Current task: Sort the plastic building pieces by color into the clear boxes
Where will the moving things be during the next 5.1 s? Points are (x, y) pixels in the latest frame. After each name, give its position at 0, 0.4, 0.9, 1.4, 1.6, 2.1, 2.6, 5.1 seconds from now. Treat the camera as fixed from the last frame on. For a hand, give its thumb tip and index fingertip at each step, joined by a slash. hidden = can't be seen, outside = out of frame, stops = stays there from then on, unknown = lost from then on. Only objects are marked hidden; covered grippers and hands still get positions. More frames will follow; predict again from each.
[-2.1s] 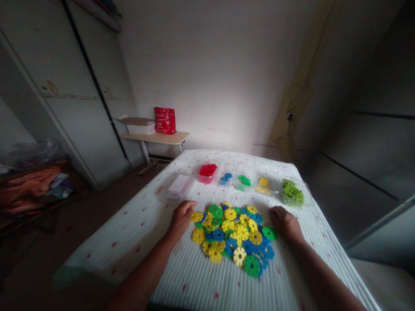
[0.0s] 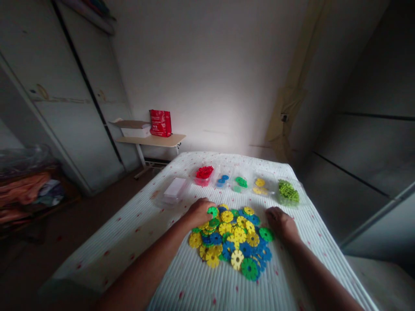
left hand: (209, 216)/(215, 210) (209, 216)/(214, 210) (208, 215)/(211, 209) (205, 224)/(214, 217) (205, 224)/(219, 216) (206, 222)/(218, 214) (204, 214)/(210, 212) (195, 214)/(200, 214)
right hand: (269, 213)/(265, 216) (269, 214)/(265, 216) (269, 214)/(265, 215) (269, 214)/(265, 215) (269, 214)/(265, 216) (269, 214)/(265, 215) (269, 214)/(265, 215) (301, 286)/(289, 268)

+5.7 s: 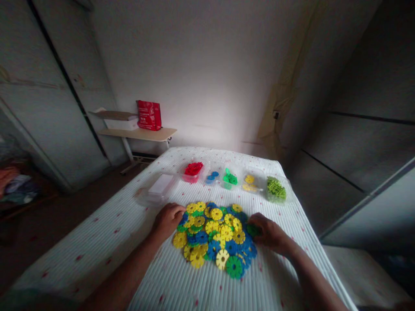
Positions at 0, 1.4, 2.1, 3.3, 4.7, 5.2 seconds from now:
green flower-shaped disc: (252, 230) (231, 178) hidden hidden hidden hidden
green flower-shaped disc: hidden hidden hidden (249, 212) (245, 217) (245, 219)
left hand: (181, 212)/(186, 214) (181, 213)/(186, 214) (189, 224)/(194, 214) (205, 228)/(207, 223) (194, 220)/(198, 221) (195, 220)/(198, 221)
right hand: (257, 238)/(248, 228) (235, 182)/(232, 175) (235, 220)/(232, 220) (256, 219)/(253, 221) (246, 219)/(251, 226) (245, 220)/(243, 222)

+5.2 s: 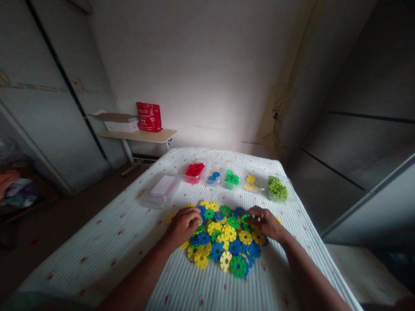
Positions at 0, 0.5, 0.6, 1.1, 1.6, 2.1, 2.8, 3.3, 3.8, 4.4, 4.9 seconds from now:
green flower-shaped disc: (247, 218) (258, 213) (259, 212) (260, 215) (264, 209) (254, 219) (253, 219) (253, 220) (254, 220) (241, 174) hidden
right hand: (247, 219)/(245, 221) (259, 213)/(259, 217) (261, 211)/(260, 211) (260, 217)/(260, 216) (263, 210)/(265, 212) (257, 219)/(254, 219) (257, 216)/(258, 221) (260, 222)/(257, 221) (259, 225)/(251, 218) (240, 177)/(241, 173) (268, 207)/(265, 205)

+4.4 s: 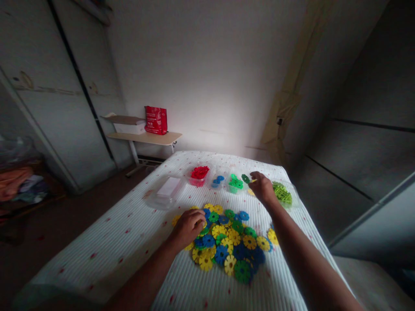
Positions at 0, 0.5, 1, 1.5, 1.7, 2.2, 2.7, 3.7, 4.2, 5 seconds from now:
yellow flower-shaped disc: (273, 236) (273, 236) (273, 236) (266, 237) (266, 236) (265, 225) (260, 183) hidden hidden hidden
left hand: (202, 222)/(206, 224) (203, 221)/(206, 225) (202, 222)/(206, 225) (203, 221)/(206, 224) (203, 221)/(206, 224) (202, 221)/(206, 224) (202, 220)/(206, 224) (197, 221)/(196, 217) (195, 223)/(198, 216) (196, 222)/(198, 221)
right hand: (245, 182)/(246, 178) (273, 214)/(269, 211) (267, 220)/(263, 222) (269, 240)/(270, 239) (269, 240)/(272, 238) (265, 225)/(267, 227) (264, 185)/(265, 179) (262, 211)/(260, 210) stops

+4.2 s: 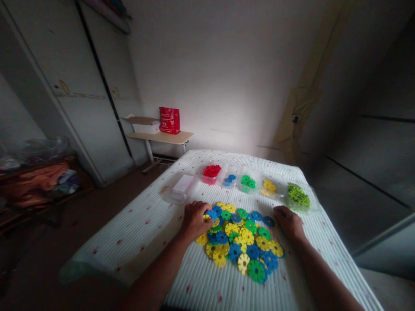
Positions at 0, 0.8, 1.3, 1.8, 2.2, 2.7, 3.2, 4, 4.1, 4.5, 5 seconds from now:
blue flower-shaped disc: (212, 214) (215, 211) (219, 194) (229, 180) hidden hidden hidden hidden hidden hidden hidden
green flower-shaped disc: (226, 215) (226, 215) (226, 215) (226, 215) (226, 215) (226, 215) (225, 214) (227, 214) (228, 213) (243, 193) hidden
left hand: (208, 219)/(210, 212) (209, 218)/(211, 217) (221, 193)/(217, 192) (225, 186)/(227, 185) (223, 214)/(228, 212) (226, 218)/(228, 211) (222, 215)/(228, 210) (219, 215)/(225, 200) (221, 215)/(225, 202) (221, 214)/(225, 203) (217, 203)/(219, 202)
right hand: (276, 212)/(273, 210) (276, 212)/(273, 211) (275, 212)/(272, 211) (275, 212)/(272, 211) (275, 212)/(272, 211) (275, 213)/(271, 212) (268, 211)/(263, 211) (238, 212)/(234, 206) (235, 214)/(230, 209) (246, 195)/(244, 197) (271, 204)/(267, 207)

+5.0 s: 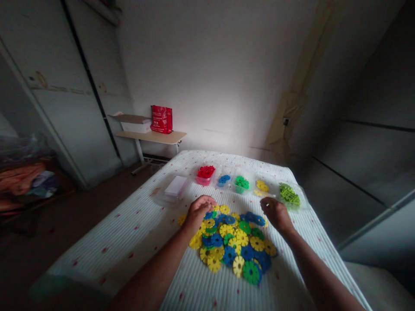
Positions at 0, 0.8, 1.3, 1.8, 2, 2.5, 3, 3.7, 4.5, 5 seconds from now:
yellow flower-shaped disc: (269, 248) (269, 248) (269, 248) (269, 248) (269, 248) (269, 248) (269, 246) (268, 244) (271, 187) hidden
left hand: (211, 205)/(213, 203) (216, 208)/(212, 204) (213, 210)/(212, 205) (212, 210)/(213, 202) (211, 205)/(213, 201) (207, 202)/(213, 200) (189, 215)/(195, 212) (189, 217)/(195, 214) stops
right hand: (264, 204)/(260, 207) (270, 218)/(267, 220) (270, 218)/(267, 219) (270, 218)/(266, 218) (267, 218)/(262, 216) (264, 224)/(264, 219) unknown

